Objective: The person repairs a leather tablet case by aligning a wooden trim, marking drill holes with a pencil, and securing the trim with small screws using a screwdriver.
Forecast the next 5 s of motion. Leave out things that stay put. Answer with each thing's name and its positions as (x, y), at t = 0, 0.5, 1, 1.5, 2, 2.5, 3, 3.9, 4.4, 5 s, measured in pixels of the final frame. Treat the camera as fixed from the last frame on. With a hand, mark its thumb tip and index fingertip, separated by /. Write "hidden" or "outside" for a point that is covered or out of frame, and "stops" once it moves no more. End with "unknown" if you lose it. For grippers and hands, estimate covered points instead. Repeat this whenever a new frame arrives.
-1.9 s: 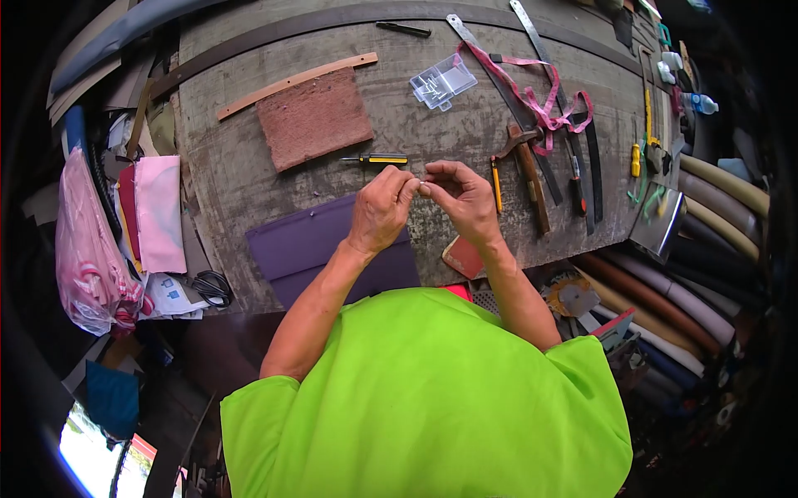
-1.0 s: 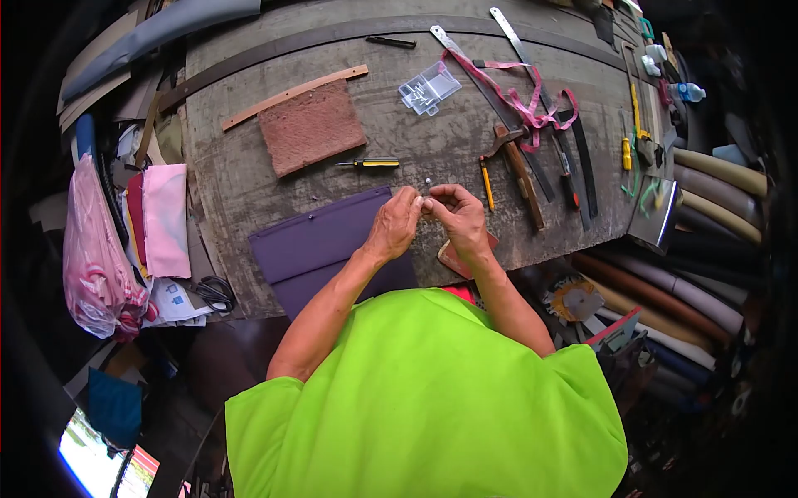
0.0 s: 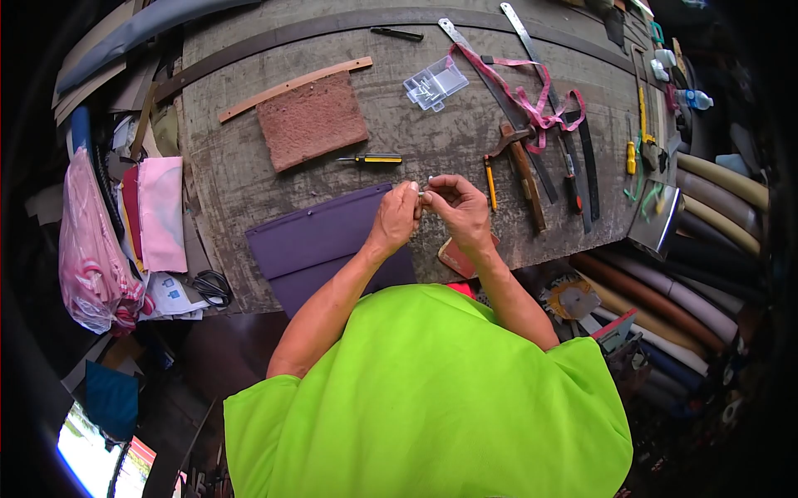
yellow and black screwdriver: (373, 158) (373, 158) (373, 158) (373, 158) (373, 158) (373, 158) (373, 158) (373, 158) (400, 187) (410, 203)
small silver screw post: (420, 193) (424, 193) (425, 195) (400, 200) (402, 211) (388, 200) (413, 182) (404, 171) stops
tiny silver screw: (425, 194) (429, 193) (431, 195) (439, 176) (445, 159) stops
left hand: (413, 178)/(416, 201) (419, 185)/(421, 205) (422, 189)/(419, 209) (399, 195)/(400, 210) (403, 213)/(405, 221) (372, 197)/(370, 182) (369, 196)/(367, 185) (373, 204)/(371, 195) (374, 215)/(373, 206) (376, 223)/(378, 213)
right hand: (428, 194)/(430, 183) (432, 198)/(435, 185) (434, 199)/(437, 183) (441, 176)/(442, 161) (407, 219)/(408, 206) (393, 203)/(395, 194) (415, 187)/(414, 181) (405, 177)/(413, 166) (419, 188)/(403, 173) (423, 208)/(408, 191)

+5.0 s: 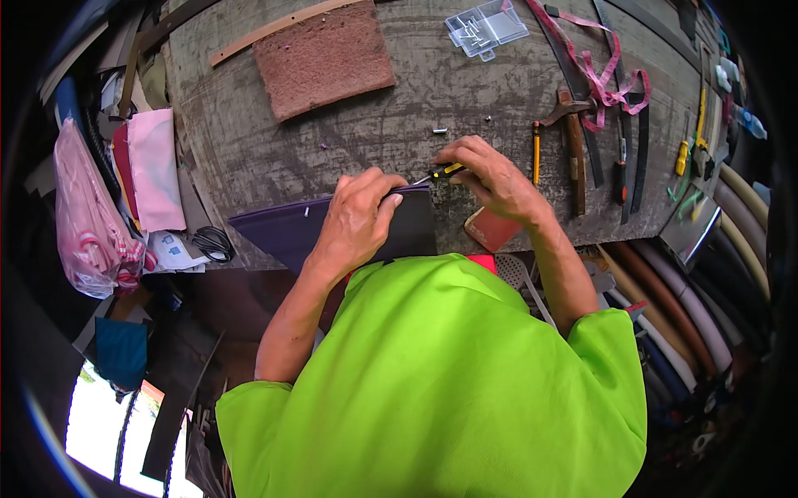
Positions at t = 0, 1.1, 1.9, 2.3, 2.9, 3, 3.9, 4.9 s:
purple leather tablet case: (342, 229) (330, 248) (330, 244) (332, 243) (335, 239) (334, 238) (342, 224) (338, 234)
yellow and black screwdriver: (441, 173) (420, 203) (413, 207) (427, 212) (430, 214) (430, 217) (437, 189) (452, 157)
left hand: (397, 198)/(401, 185) (395, 242)/(401, 226) (400, 252)/(401, 235) (402, 248)/(406, 233) (405, 246)/(415, 233) (404, 243)/(414, 230) (413, 218)/(421, 204) (416, 224)/(413, 190)
right hand: (457, 181)/(441, 160) (434, 207)/(413, 197) (428, 221)/(401, 212) (435, 230)/(420, 229) (450, 218)/(418, 209) (449, 228)/(421, 216) (449, 201)/(431, 179) (447, 140)/(442, 121)

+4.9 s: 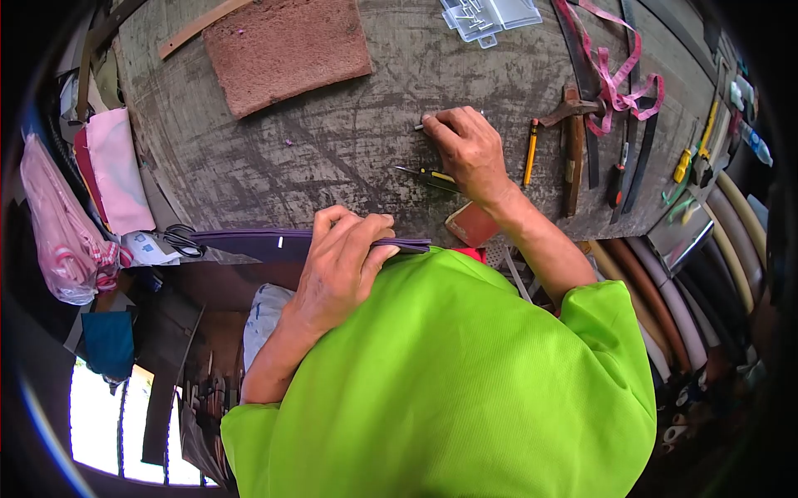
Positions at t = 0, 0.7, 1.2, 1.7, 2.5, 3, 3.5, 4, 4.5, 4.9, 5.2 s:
purple leather tablet case: (307, 249) (314, 271) (316, 270) (297, 237) (308, 204) (304, 205) (300, 200) (298, 199) (309, 212) (315, 212) (309, 197)
yellow and black screwdriver: (433, 178) (433, 178) (433, 178) (433, 178) hidden hidden hidden hidden (433, 182) (447, 175) (451, 173)
small silver screw post: (420, 127) (406, 294) (401, 247) (395, 201) (372, 133) (367, 132) stops
left hand: (391, 249)/(387, 218) (391, 310)/(385, 303) (392, 314)/(391, 304) (382, 220)/(379, 202) (358, 144)/(359, 131) (351, 137)/(346, 127) (354, 132)/(347, 127) (356, 131)/(348, 128) (346, 137)/(343, 121) (252, 201)/(229, 189) (222, 193)/(199, 192)
right hand: (431, 138)/(426, 118) (423, 293)/(411, 287) (417, 302)/(404, 300) (403, 236)/(387, 185) (374, 157)/(373, 137) (371, 137)/(385, 121) (371, 129)/(386, 116) (371, 128)/(388, 109) (434, 185)/(439, 167) (449, 190)/(456, 170) (445, 187)/(456, 165)

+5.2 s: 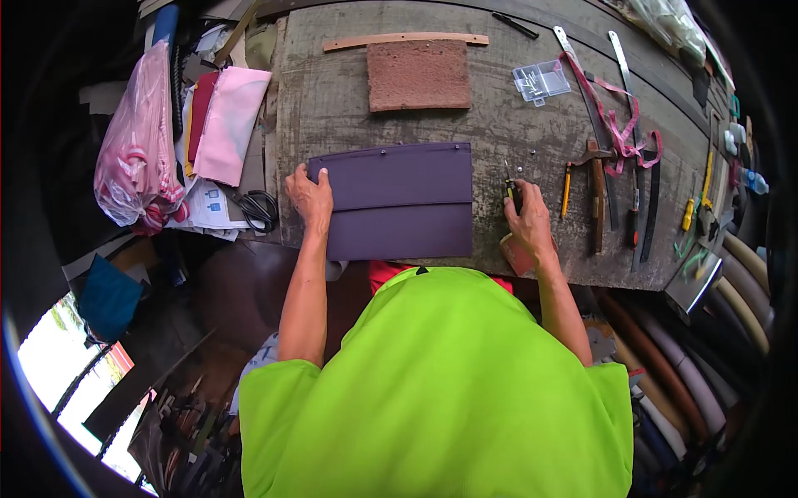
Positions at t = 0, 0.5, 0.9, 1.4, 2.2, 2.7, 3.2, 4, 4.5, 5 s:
purple leather tablet case: (393, 202) (390, 204) (367, 193) (366, 193) (367, 194) (354, 192) (357, 192) (393, 209) (409, 207) (449, 208)
yellow and black screwdriver: (511, 190) (457, 181) (330, 127) (314, 145) (309, 140) (298, 140) (307, 147) (339, 138) (348, 136) (412, 132)
left hand: (324, 172)/(303, 165) (325, 169)/(314, 166) (306, 163)/(309, 158) (302, 176)/(304, 164) (307, 170)/(310, 160) (309, 165)/(310, 157) (312, 165)/(314, 157) (326, 172)/(329, 167) (339, 156)/(344, 155) (392, 148)/(392, 151)
right hand: (507, 199)/(516, 183) (458, 189)/(464, 180) (358, 138)/(338, 120) (339, 155)/(321, 147) (330, 155)/(325, 161) (333, 155)/(318, 145) (334, 157)/(340, 170) (331, 163)/(363, 180) (367, 166)/(352, 149) (413, 167)/(406, 143)

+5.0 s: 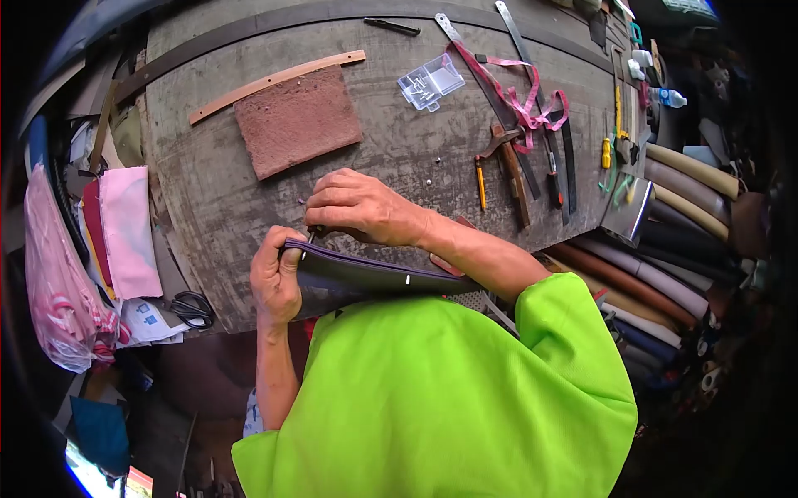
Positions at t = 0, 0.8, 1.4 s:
purple leather tablet case: (377, 275) (324, 260) (319, 273)
yellow and black screwdriver: (315, 232) (383, 179) (381, 191)
left hand: (299, 243)/(300, 241) (234, 235)/(238, 233) (266, 219)/(261, 202)
right hand: (327, 248)/(311, 226) (386, 160)/(392, 150) (426, 101)/(428, 96)

